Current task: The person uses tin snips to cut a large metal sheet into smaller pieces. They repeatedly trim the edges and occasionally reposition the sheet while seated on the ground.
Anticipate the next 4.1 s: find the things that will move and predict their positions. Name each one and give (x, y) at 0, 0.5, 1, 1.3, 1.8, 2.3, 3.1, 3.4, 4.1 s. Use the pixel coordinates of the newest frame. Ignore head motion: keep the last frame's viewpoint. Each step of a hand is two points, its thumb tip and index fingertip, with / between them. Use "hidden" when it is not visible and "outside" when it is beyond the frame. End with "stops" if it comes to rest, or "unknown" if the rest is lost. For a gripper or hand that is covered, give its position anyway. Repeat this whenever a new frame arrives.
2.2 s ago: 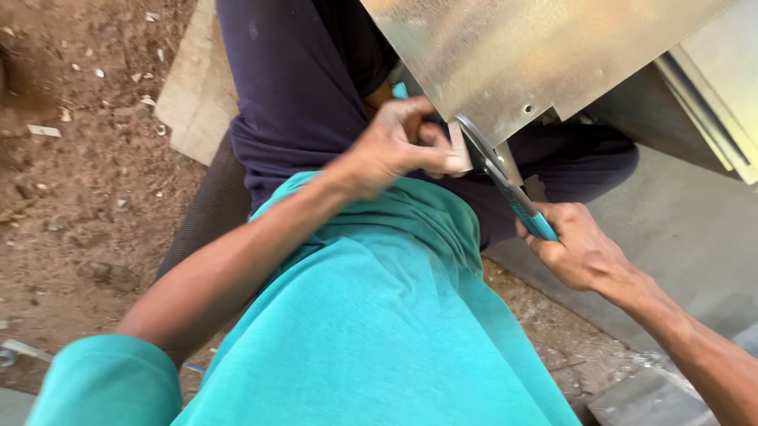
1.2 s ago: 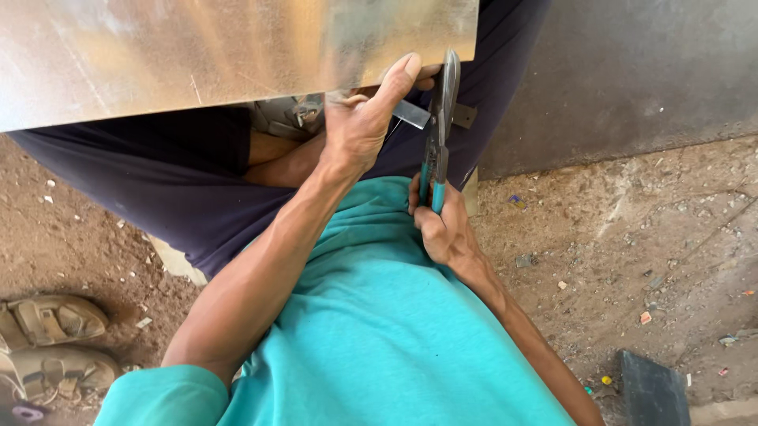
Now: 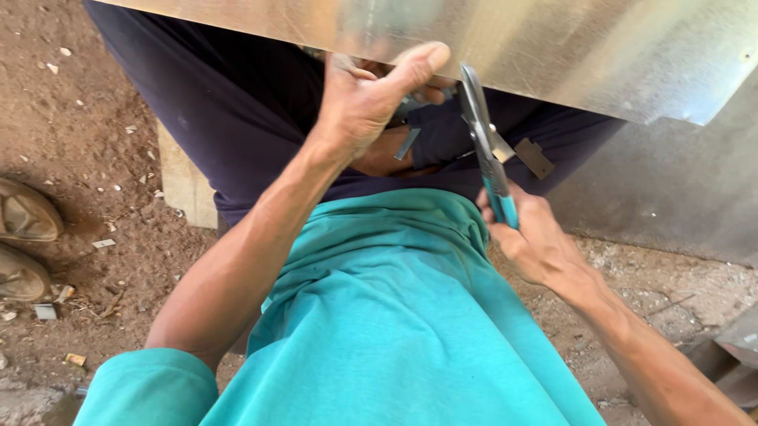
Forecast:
tin snips with teal handles: (488, 151) (562, 164) (614, 169) (555, 180) (570, 214) (456, 164) (479, 137) (476, 144) (496, 106)
metal sheet with notched corners: (462, 38) (381, 29) (404, 14) (406, 22) (391, 31) (327, 56) (329, 64) (305, 73) (232, 85)
left hand: (433, 62)/(436, 52) (548, 92)/(539, 84) (577, 85)/(568, 92) (561, 106)/(538, 116) (118, 84)/(140, 105) (355, 107)/(368, 97) (368, 111)/(386, 106) (407, 92)/(418, 79) (422, 26)/(440, 40)
right hand: (498, 227)/(489, 210) (475, 236)/(467, 201) (537, 226)/(541, 208) (519, 240)/(515, 230) (511, 244)/(509, 232) (493, 225)/(470, 204) (541, 189)/(533, 180) (482, 217)/(472, 197) (527, 176)/(543, 154)

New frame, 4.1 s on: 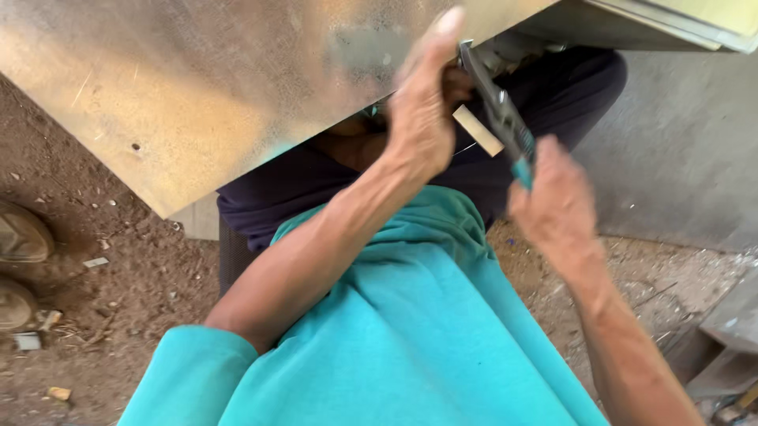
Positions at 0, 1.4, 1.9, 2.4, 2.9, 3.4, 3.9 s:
tin snips with teal handles: (502, 116) (487, 255) stops
metal sheet with notched corners: (237, 77) (449, 73) (428, 54) (453, 49) (458, 27) outside (432, 1)
small dark metal template: hidden (577, 157) (564, 152) (552, 148) (578, 118) (590, 103) hidden
left hand: (437, 32)/(450, 47) (405, 159)/(394, 170) (463, 147)/(444, 174) (467, 144)/(450, 171) (471, 148)/(453, 175) (486, 139)/(458, 173) (447, 132)/(433, 128)
right hand: (522, 184)/(538, 164) (588, 171)/(619, 155) (534, 186)/(524, 177) (578, 156)/(577, 150) (628, 113)/(624, 111) (633, 140)/(641, 122) (504, 263)/(524, 235)

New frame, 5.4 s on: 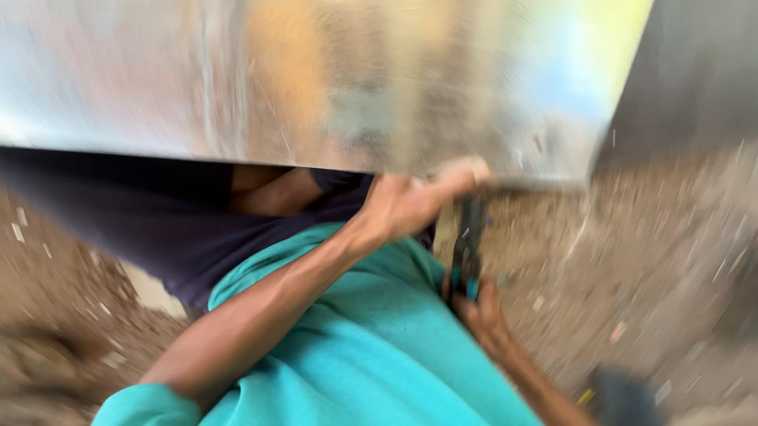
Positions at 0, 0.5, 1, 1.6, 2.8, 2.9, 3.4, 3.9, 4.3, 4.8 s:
tin snips with teal handles: (469, 246) (269, 230) (213, 215) (156, 207) (199, 208) (170, 191) (89, 172) (267, 151) (387, 170) (391, 164)
metal sheet with notched corners: (332, 85) (115, 77) (93, 81) (98, 77) outside outside outside (96, 39) (203, 35) (217, 28)
left hand: (483, 164)/(472, 144) (129, 202)/(138, 191) (131, 200)/(148, 197) (137, 205)/(141, 208) (15, 202)/(32, 186) (6, 209)/(10, 180) outside (135, 129)/(151, 116) (362, 102)/(371, 100) (373, 101)/(378, 98)
right hand: (454, 296)/(448, 292) (345, 273)/(333, 239) (306, 257)/(299, 245) (263, 249)/(261, 239) (305, 228)/(285, 215) (284, 214)/(266, 196) (217, 169)/(215, 166) (328, 223)/(317, 202) (354, 240)/(347, 203) (361, 229)/(354, 211)

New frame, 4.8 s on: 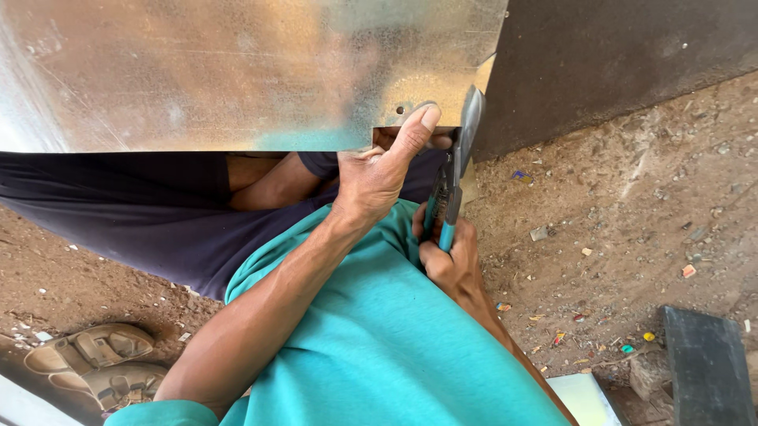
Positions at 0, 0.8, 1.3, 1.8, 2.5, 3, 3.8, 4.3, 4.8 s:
tin snips with teal handles: (454, 175) (357, 202) (320, 182) (306, 154) (273, 209) (307, 172) (276, 220) (286, 221) (334, 209)
metal sheet with notched corners: (249, 73) (131, 140) (79, 128) (101, 130) (124, 151) (135, 142) (155, 162) (147, 143) (101, 125)
left hand: (430, 117)/(433, 108) (166, 224)/(160, 206) (165, 256)/(172, 224) (143, 243)/(155, 221) (155, 232)/(162, 219) (154, 239)/(164, 221) (170, 232)/(175, 221) (159, 249)/(158, 234) (168, 211)/(187, 211)
right hand: (427, 246)/(417, 225) (414, 247)/(413, 237) (372, 234)/(355, 211) (357, 191)/(366, 179) (313, 277)/(313, 264) (367, 217)/(355, 202) (310, 272)/(313, 263) (332, 277)/(318, 252) (375, 254)/(376, 242)

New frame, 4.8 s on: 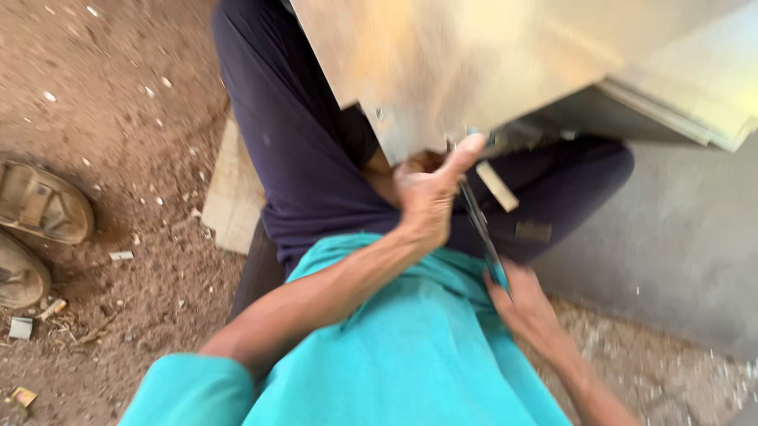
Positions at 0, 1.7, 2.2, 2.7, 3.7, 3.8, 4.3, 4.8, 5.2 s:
tin snips with teal handles: (481, 227) hidden hidden hidden hidden hidden hidden hidden (449, 310)
metal sheet with notched corners: (474, 62) (635, 8) outside hidden hidden hidden hidden hidden hidden
large rectangular metal sheet with ring mark: hidden outside outside outside outside outside outside outside (586, 142)
left hand: (473, 140)/(459, 149) (454, 259)/(453, 255) outside (539, 49)/outside outside outside outside (571, 20)/outside (558, 246)/(628, 214)

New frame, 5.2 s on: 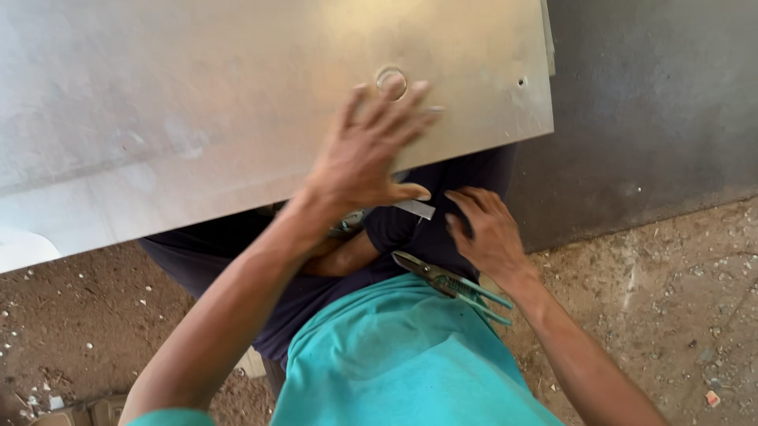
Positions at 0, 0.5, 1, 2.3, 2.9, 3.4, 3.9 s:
large rectangular metal sheet with ring mark: (267, 101) (291, 140) (318, 140) (241, 178) (186, 168) stops
small dark metal template: hidden (462, 231) (510, 198) (446, 261) (411, 266) hidden hidden
bunch of small metal offcuts: hidden hidden hidden hidden (272, 208) (272, 208) (253, 215)
left hand: (404, 176)/(420, 103) (374, 179)/(443, 143) (384, 205)/(450, 143) (415, 178)/(429, 132) (326, 217)/(325, 209) (253, 211)/(219, 204) (229, 236)/(212, 225)
right hand: (448, 216)/(448, 189) (470, 239)/(475, 228) (485, 189)/(494, 174) (429, 257)/(430, 249) (351, 192)/(344, 180) (318, 207)/(298, 197) (306, 199)/(288, 179)

